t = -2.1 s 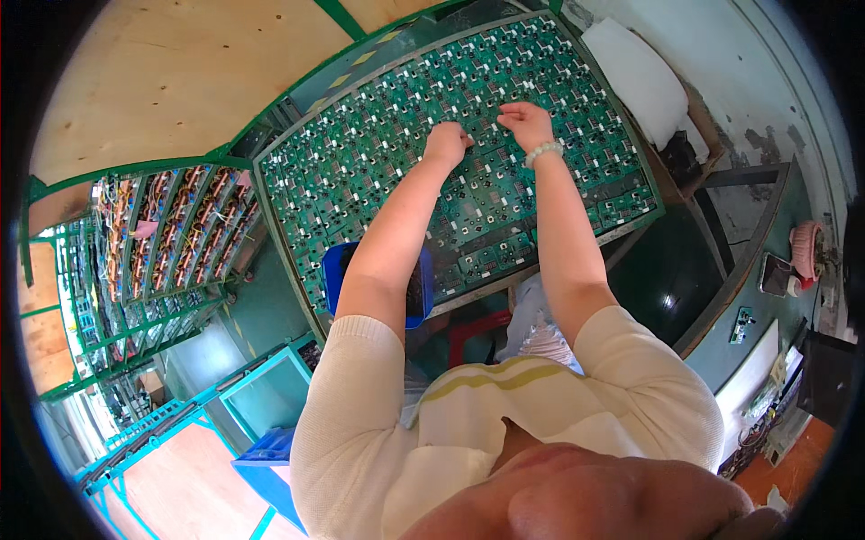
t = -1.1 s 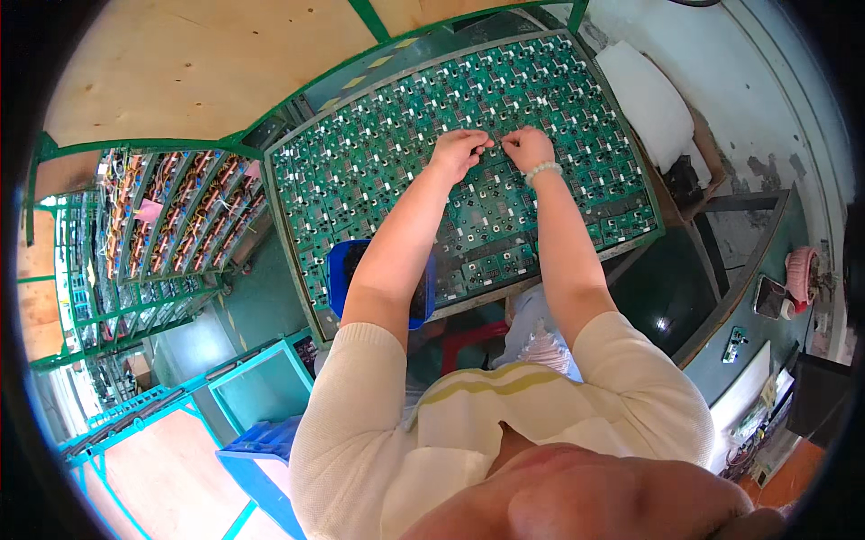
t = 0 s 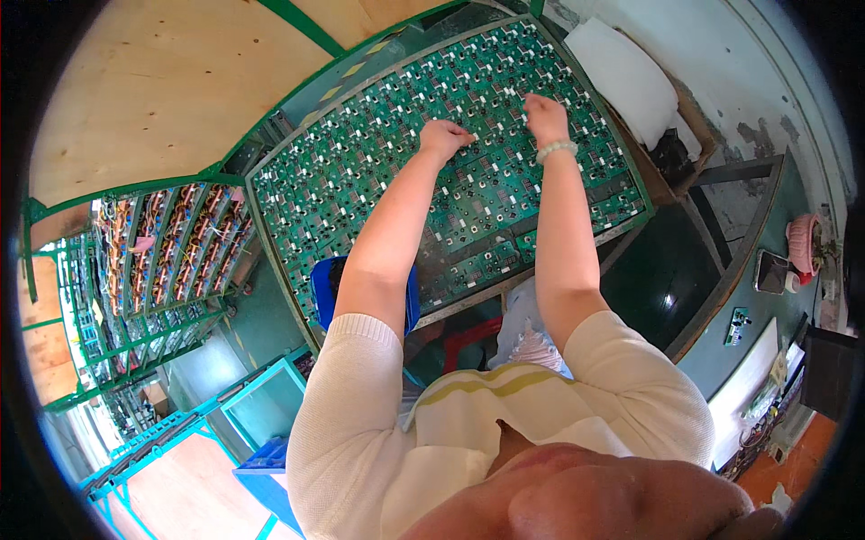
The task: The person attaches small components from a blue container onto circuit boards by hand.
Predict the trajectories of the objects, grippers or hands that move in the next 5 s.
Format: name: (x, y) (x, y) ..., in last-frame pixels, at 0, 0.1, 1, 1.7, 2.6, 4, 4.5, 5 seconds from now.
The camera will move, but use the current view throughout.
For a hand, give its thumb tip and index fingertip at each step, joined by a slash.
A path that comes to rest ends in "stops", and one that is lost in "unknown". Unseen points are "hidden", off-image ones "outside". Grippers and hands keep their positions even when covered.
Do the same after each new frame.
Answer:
handful of small black components: hidden hidden hidden hidden (418, 189) (331, 264) (335, 289) (339, 321)
left hand: (472, 142)/(462, 141) (472, 145)/(463, 142) (476, 145)/(464, 141) (471, 149)/(462, 144) (423, 162)/(435, 163) (320, 247)/(330, 240) (325, 269)/(338, 262) (329, 299)/(345, 295)
right hand: (524, 100)/(522, 97) (516, 111)/(516, 104) (497, 134)/(502, 129) (497, 139)/(499, 135) (430, 174)/(426, 163) (507, 131)/(507, 129) (488, 121)/(490, 123) (385, 134)/(391, 130)

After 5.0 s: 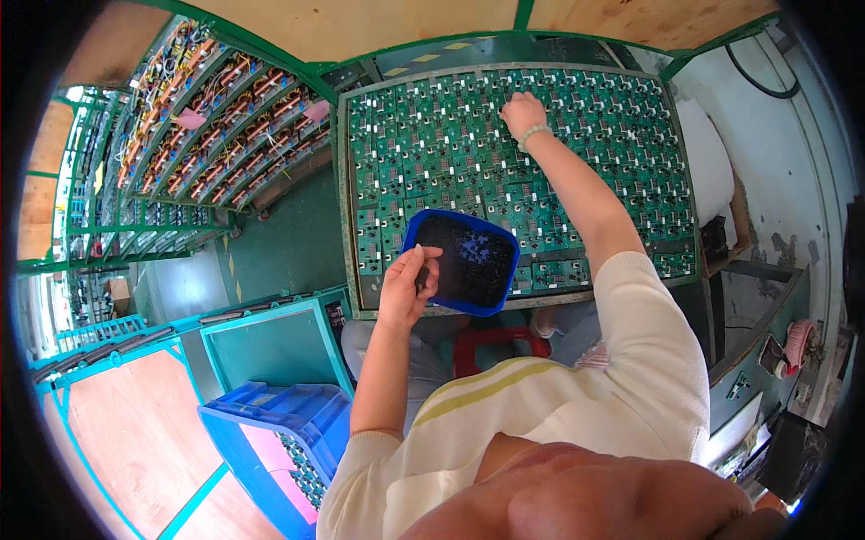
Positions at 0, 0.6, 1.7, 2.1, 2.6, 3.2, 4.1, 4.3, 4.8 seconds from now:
handful of small black components: (422, 277) (426, 283) (425, 228) (392, 201) (393, 179) (375, 203) (386, 208) (389, 206) (382, 209)
left hand: (421, 250)/(438, 252) (436, 258)/(443, 253) (423, 198)/(432, 198) (396, 176)/(402, 173) (396, 156)/(403, 155) (369, 179)/(379, 175) (379, 184)/(384, 179) (382, 182)/(388, 177) (371, 182)/(382, 180)
right hand: (506, 117)/(512, 116) (503, 133)/(505, 132) (438, 202)/(431, 195) (454, 137)/(450, 135) (456, 142)/(453, 141) (426, 155)/(424, 149) (405, 151)/(405, 147) (409, 149)/(408, 147) (401, 156)/(396, 152)

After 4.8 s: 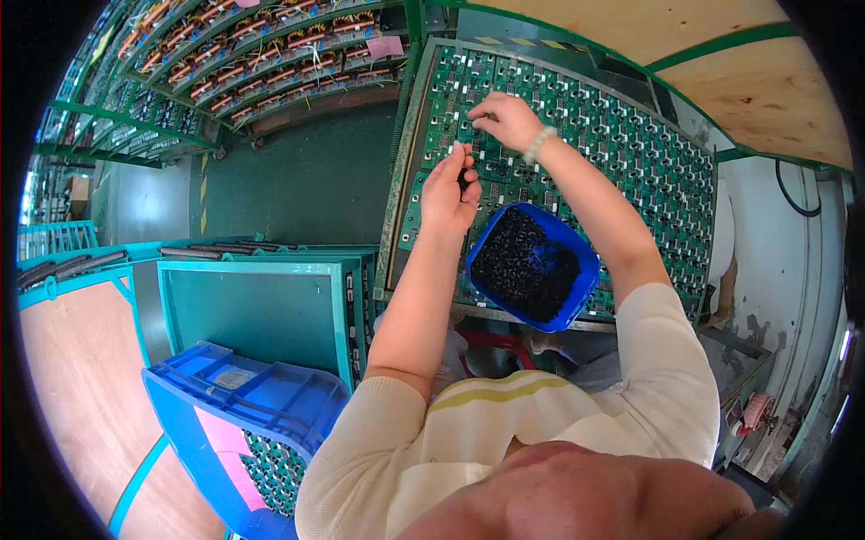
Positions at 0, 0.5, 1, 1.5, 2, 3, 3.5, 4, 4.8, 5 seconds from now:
left hand: (463, 145)/(473, 147) (463, 147)/(475, 150) (454, 148)/(467, 147) (447, 142)/(460, 150) (444, 143)/(458, 150) (446, 143)/(453, 149) (450, 145)/(454, 145) (439, 145)/(455, 150) (456, 144)/(465, 144) (459, 145)/(468, 144)
right hand: (488, 129)/(483, 122) (490, 120)/(489, 115) (486, 123)/(486, 121) (467, 132)/(464, 128) (464, 131)/(461, 127) (457, 116)/(460, 115) (461, 115)/(458, 113) (458, 152)/(454, 146) (465, 119)/(465, 115) (467, 118)/(465, 113)

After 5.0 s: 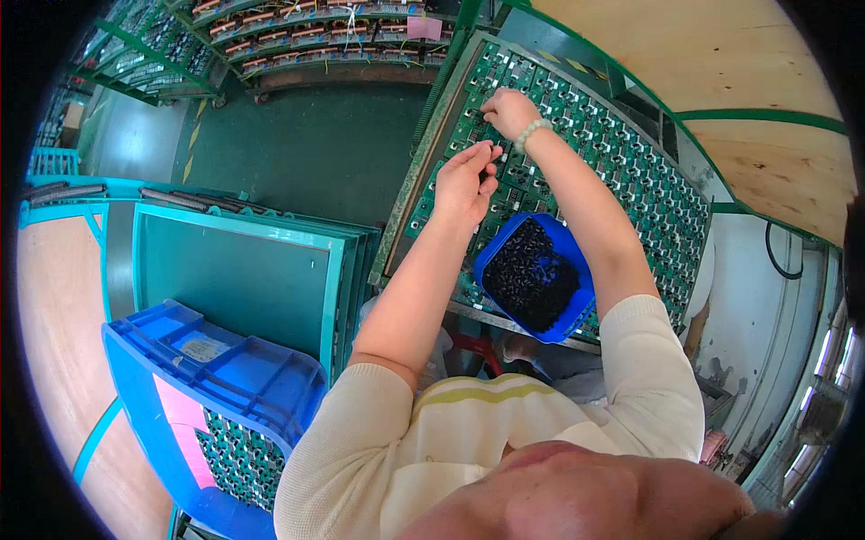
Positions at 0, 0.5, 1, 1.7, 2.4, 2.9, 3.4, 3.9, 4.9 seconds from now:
handful of small black components: (482, 174) (470, 171) (475, 173) (481, 176) (487, 175) (487, 173) (492, 182) (510, 188) (498, 183)
left hand: (485, 143)/(493, 144) (462, 137)/(475, 142) (475, 138)/(484, 146) (474, 136)/(485, 152) (487, 146)/(494, 150) (482, 138)/(506, 148) (484, 138)/(502, 168) (518, 161)/(530, 163) (506, 152)/(509, 160)
right hand: (490, 118)/(489, 113) (482, 115)/(478, 108) (476, 99)/(475, 98) (496, 146)/(489, 139) (508, 110)/(501, 106) (502, 114)/(499, 109) (503, 160)/(498, 156) (534, 129)/(534, 122) (519, 144)/(511, 137)

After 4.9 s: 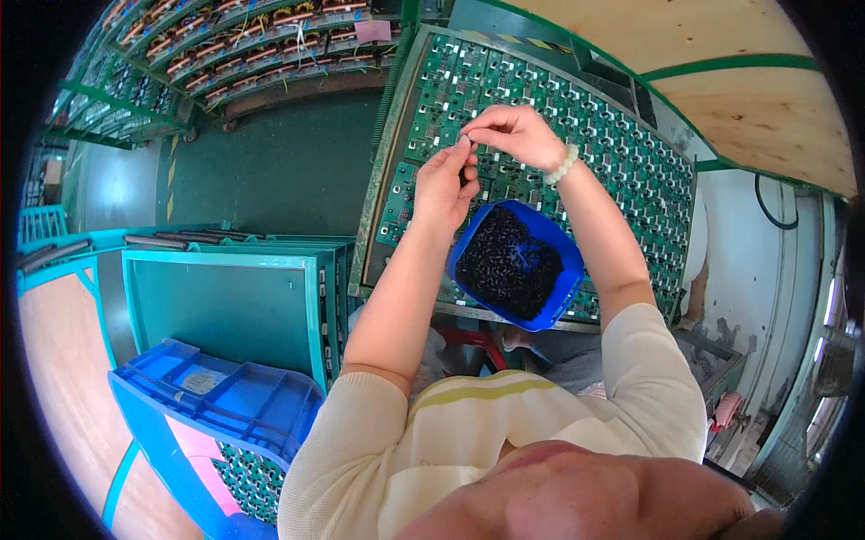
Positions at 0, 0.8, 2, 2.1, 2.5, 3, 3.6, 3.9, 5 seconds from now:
handful of small black components: (462, 175) (476, 180) (469, 179) (463, 177) (467, 180) (470, 181) (483, 181) (486, 186) (475, 187)
left hand: (466, 143)/(471, 151) (478, 154)/(491, 152) (470, 143)/(477, 158) (464, 144)/(474, 155) (470, 150)/(478, 153) (477, 150)/(480, 154) (494, 155)/(504, 167) (498, 160)/(503, 163) (485, 149)/(485, 163)
right hand: (478, 133)/(470, 128) (503, 122)/(505, 118) (496, 138)/(496, 133) (504, 125)/(508, 119) (503, 130)/(503, 127) (493, 138)/(489, 135) (528, 125)/(523, 116) (515, 120)/(514, 116) (499, 160)/(493, 154)

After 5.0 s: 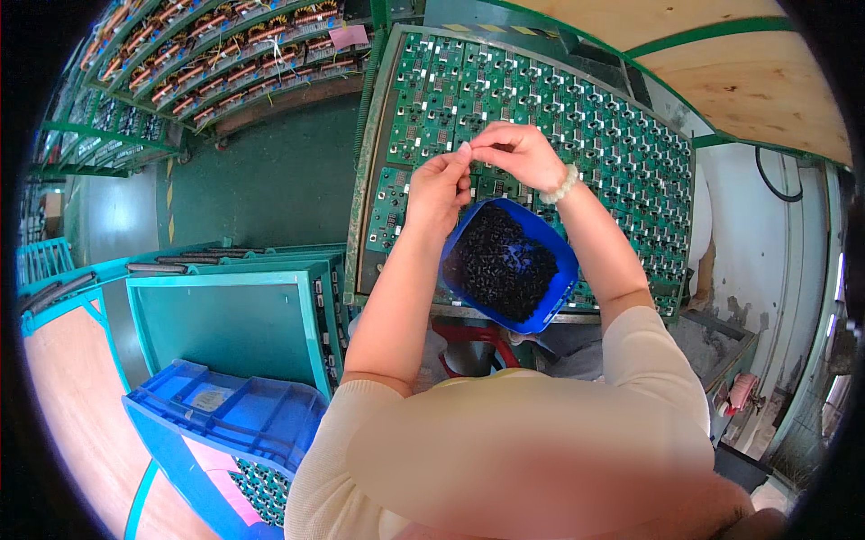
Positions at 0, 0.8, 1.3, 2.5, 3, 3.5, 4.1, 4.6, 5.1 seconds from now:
handful of small black components: (458, 186) (469, 186) (467, 187) (472, 182) (475, 189) (477, 183) stops
left hand: (465, 146)/(467, 160) (479, 153)/(481, 156) (480, 152)/(482, 157) (488, 151)/(491, 157) (491, 154)/(495, 169) (486, 155)/(489, 153) (493, 153)/(496, 158) (496, 158)/(493, 170) (483, 156)/(492, 153)
right hand: (481, 156)/(474, 150) (507, 125)/(509, 124) (499, 127)/(497, 122) (522, 120)/(521, 115) (518, 156)/(516, 148) (536, 134)/(537, 132) (530, 134)/(532, 129) (505, 180)/(506, 167) (542, 136)/(540, 132)

